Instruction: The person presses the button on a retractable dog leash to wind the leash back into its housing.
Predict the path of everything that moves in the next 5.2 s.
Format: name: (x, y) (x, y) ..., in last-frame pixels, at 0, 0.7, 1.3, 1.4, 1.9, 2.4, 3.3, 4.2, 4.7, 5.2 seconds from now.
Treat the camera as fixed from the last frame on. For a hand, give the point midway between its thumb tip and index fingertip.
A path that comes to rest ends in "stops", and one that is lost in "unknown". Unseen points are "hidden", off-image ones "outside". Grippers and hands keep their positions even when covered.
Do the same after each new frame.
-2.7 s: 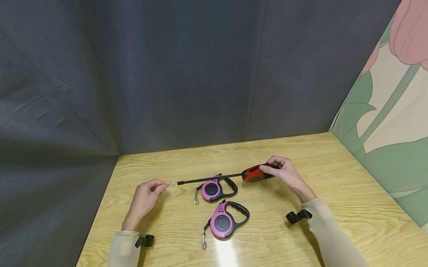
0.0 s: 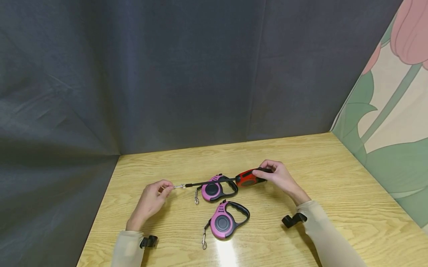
red retractable dog leash: (251, 177) (250, 178) (249, 179) (248, 179) (248, 179) (246, 180) (244, 181) (240, 184) (239, 185) hidden
left hand: (178, 188) (181, 189) (183, 189) (183, 189) (184, 189) (186, 190) (190, 192) (195, 194) (199, 195) unknown
right hand: (262, 173) (260, 174) (259, 175) (259, 175) (258, 175) (258, 176) (255, 178) (252, 180) (249, 181) unknown

